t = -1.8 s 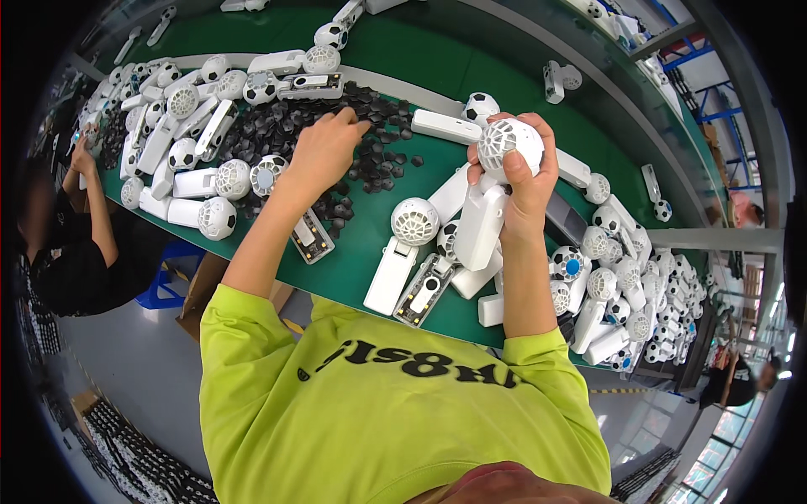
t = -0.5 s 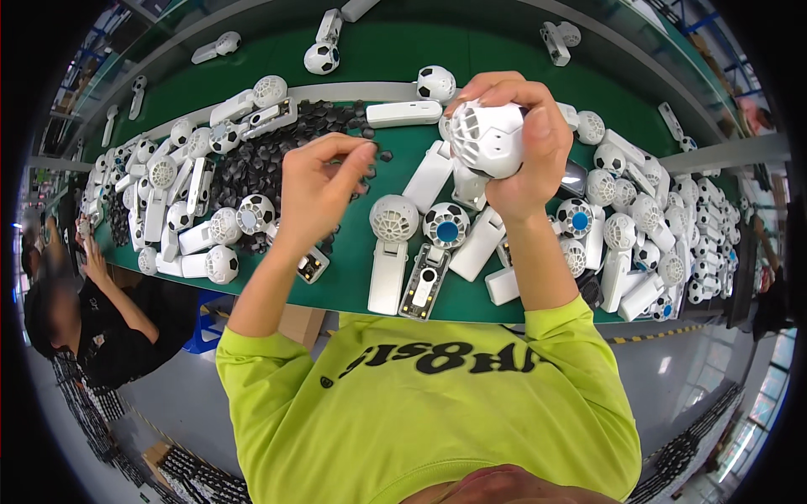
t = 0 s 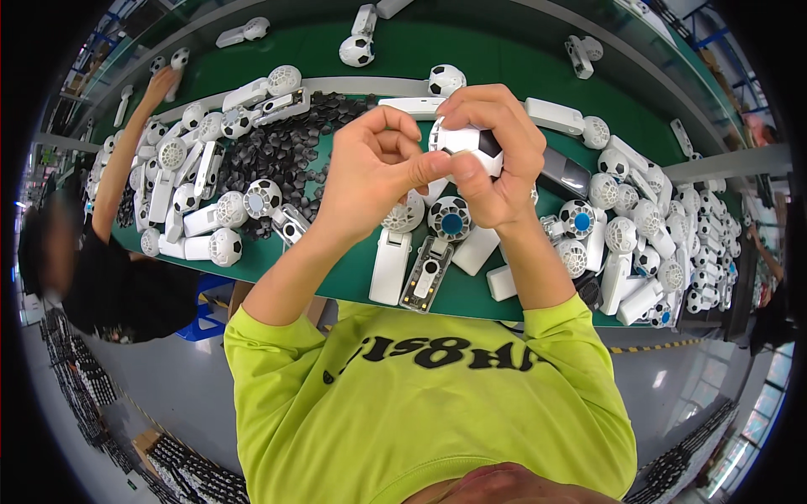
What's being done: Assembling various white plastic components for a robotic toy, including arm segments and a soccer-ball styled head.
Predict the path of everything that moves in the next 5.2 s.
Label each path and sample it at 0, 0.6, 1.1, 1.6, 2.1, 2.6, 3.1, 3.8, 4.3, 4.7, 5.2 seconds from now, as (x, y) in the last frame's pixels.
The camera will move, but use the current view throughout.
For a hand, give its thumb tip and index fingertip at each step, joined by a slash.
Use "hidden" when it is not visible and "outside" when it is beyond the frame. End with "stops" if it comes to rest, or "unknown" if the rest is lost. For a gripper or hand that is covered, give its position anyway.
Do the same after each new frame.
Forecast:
white soccer-ball fan: (467, 151) (475, 142) (445, 163) (465, 153) (479, 142) (466, 168) (472, 177) (490, 156) (491, 166) (498, 183) (503, 192)
left hand: (445, 150)/(429, 140) (367, 173)/(367, 163) (379, 132)/(376, 141) (377, 152)/(379, 148) (363, 165)/(367, 151) (424, 142)/(430, 127) (438, 176)/(450, 159) (372, 172)/(373, 161) (444, 150)/(453, 129) (469, 166)/(467, 144) (464, 177)/(461, 161)
right hand: (453, 154)/(452, 119) (463, 118)/(469, 96) (413, 170)/(445, 133) (430, 160)/(464, 125) (447, 147)/(482, 111) (464, 198)/(478, 108) (462, 203)/(444, 129) (567, 117)/(535, 93) (543, 168)/(515, 138) (541, 202)/(519, 171) (542, 219)/(519, 186)

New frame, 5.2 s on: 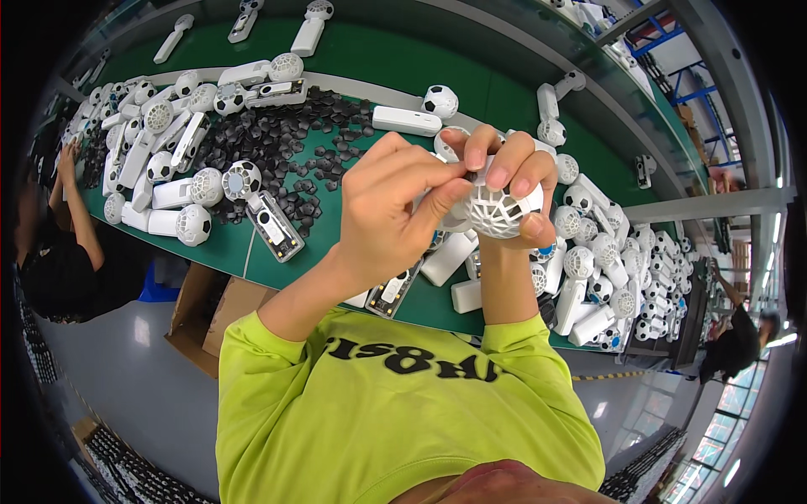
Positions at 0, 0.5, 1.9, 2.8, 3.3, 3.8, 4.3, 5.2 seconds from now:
white soccer-ball fan: (494, 204) (489, 209) (579, 72) (579, 72) (579, 72) (579, 72) (579, 72) hidden
white soccer-ball fan: (569, 83) (569, 83) (593, 120) (583, 128) (579, 130) (590, 140) (593, 143) (497, 79)
white soccer-ball fan: (311, 28) (311, 28) (311, 28) (311, 28) (405, 20) (423, 40) stops
white soccer-ball fan: (246, 19) (246, 19) (246, 19) (246, 19) (246, 19) (351, 5) (371, 52) (370, 179)
left hand: (461, 186)/(461, 170) (478, 241)/(465, 180) (353, 138)/(360, 128) (406, 86)/(399, 73) (379, 39)/(373, 45) (332, 33)/(330, 13) (350, 117)/(353, 68) (324, 168)/(315, 158)
right hand: (529, 230)/(515, 198) (520, 227)/(508, 190) (586, 107)/(590, 117) (571, 116)/(581, 111) (563, 123)/(568, 107) (576, 132)/(584, 122) (580, 130)/(588, 123) (499, 100)/(481, 100)

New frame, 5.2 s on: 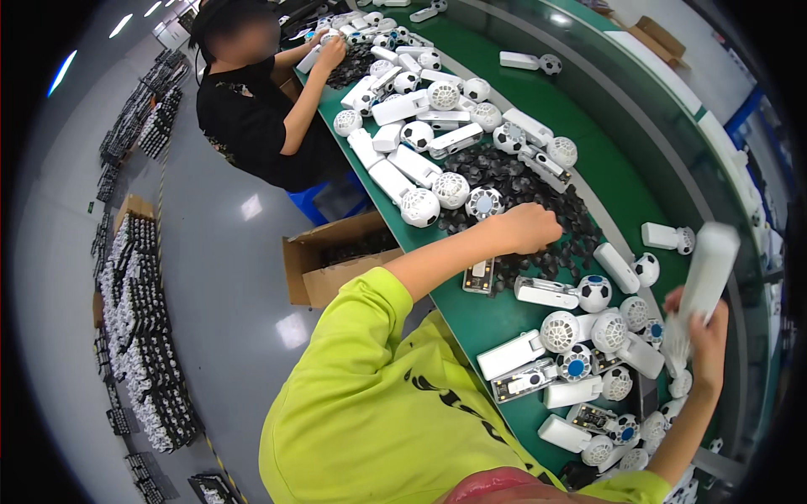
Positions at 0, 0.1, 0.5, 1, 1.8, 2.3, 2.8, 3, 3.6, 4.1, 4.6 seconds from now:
white soccer-ball fan: (700, 296) (707, 247) (682, 212) (707, 287) (734, 316) (713, 256) (692, 237) (711, 238) (713, 257) (714, 257) (717, 265)
small black pentagon piece: hidden hidden hidden (696, 250) hidden hidden (685, 204) (681, 225) (679, 282) (682, 273) hidden
left hand: (538, 253)/(537, 239) (541, 251)/(541, 239) (574, 225)/(562, 217) (695, 255)/(697, 242) (666, 343)/(707, 317) (684, 259)/(717, 201) (675, 212)/(688, 181) (679, 232)/(679, 218) (673, 286)/(674, 265) (675, 279)/(687, 246) (652, 246)/(655, 234)
right hand: (694, 316)/(680, 301) (719, 247)/(686, 246) (696, 230)/(711, 201) (748, 282)/(744, 245) (751, 344)/(769, 343) (726, 323)/(766, 285) (718, 258)/(696, 216) (710, 261)/(713, 220) (706, 267)/(731, 236) (703, 252)/(725, 234) (718, 243)/(731, 234)

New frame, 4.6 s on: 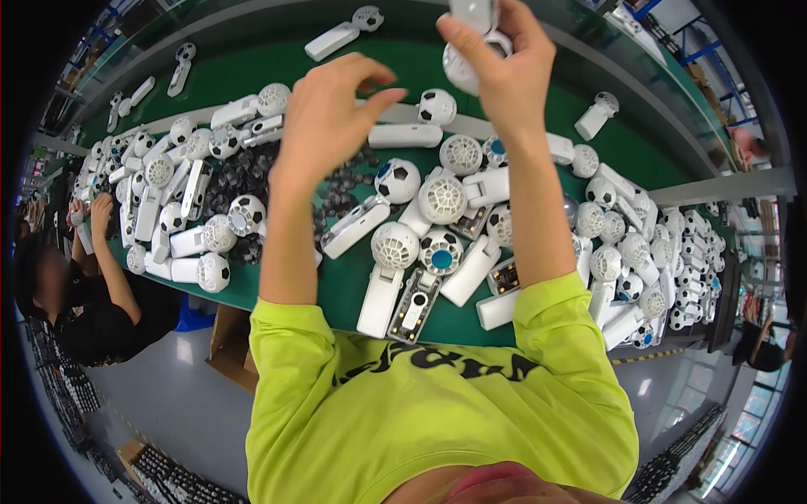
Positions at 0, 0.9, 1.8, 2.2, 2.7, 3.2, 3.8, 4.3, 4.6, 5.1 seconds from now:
white soccer-ball fan: (475, 38) (439, 54) (388, 76) (371, 80) (370, 77) (364, 80) (370, 86) (366, 90) (369, 92) (399, 69)
small black pentagon piece: hidden hidden hidden hidden (382, 144) (362, 143) (368, 152) (362, 161) hidden hidden
left hand: (392, 95)/(386, 81) (359, 155)/(339, 148) (373, 123)/(345, 113) (338, 170)/(330, 161) (367, 149)/(367, 139) (349, 155)/(344, 139) (366, 159)/(353, 155) (356, 168)/(340, 152) (364, 151)/(341, 99) (333, 162)/(334, 154)
right hand: (443, 19)/outside (416, 47)/(423, 14) (346, 109)/(365, 61) (347, 92)/(350, 73) (347, 72)/(372, 22) (344, 81)/(366, 30) (331, 113)/(370, 1) (335, 98)/(377, 4) (336, 117)/(380, 16) (376, 52)/(374, 33)

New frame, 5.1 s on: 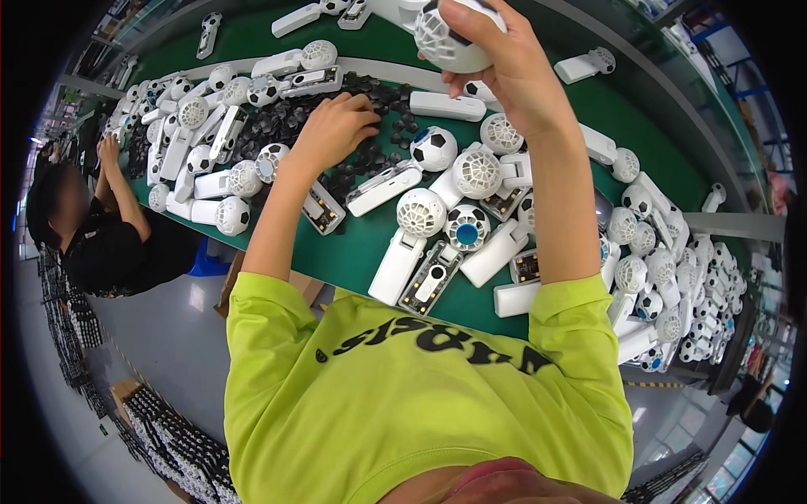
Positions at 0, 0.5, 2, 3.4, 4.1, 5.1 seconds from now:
white soccer-ball fan: (451, 31) (472, 15) (437, 96) (477, 70) (681, 134) (681, 134)
white soccer-ball fan: (357, 13) (357, 13) (357, 13) (357, 13) (527, 38) (464, 64)
left hand: (371, 124)/(374, 116) (398, 80)/(399, 73) (353, 124)/(352, 109) (433, 84)/(415, 78) (399, 143)/(388, 136) (423, 68)/(414, 51)
right hand: (429, 9)/outside (438, 26)/(458, 14) (449, 14)/(442, 7) (452, 18)/(466, 14) (522, 45)/(549, 23) outside

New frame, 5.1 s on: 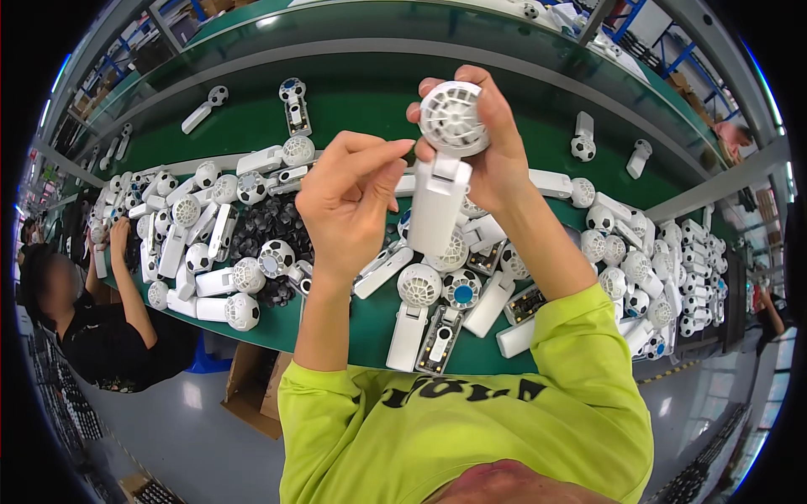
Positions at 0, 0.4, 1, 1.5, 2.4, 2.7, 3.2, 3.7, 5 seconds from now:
white soccer-ball fan: (446, 161) (443, 145) (447, 146) (435, 152) (426, 166) (395, 177) (437, 156) (431, 161) (408, 195)
left hand: (407, 163)/(398, 150) (417, 180)/(427, 168) (437, 184)/(440, 183) (427, 170)/(408, 171) (361, 228)/(350, 218) (347, 228)/(340, 222) (387, 167)/(384, 168) (420, 160)/(405, 160) (355, 196)/(352, 186)
right hand: (493, 81)/(436, 75) (476, 101)/(437, 101) (476, 93)/(439, 102) (457, 98)/(424, 109) (424, 86)/(408, 98) (367, 164)/(365, 123) (444, 105)/(415, 101) (424, 156)/(405, 135) (404, 222)/(372, 176)

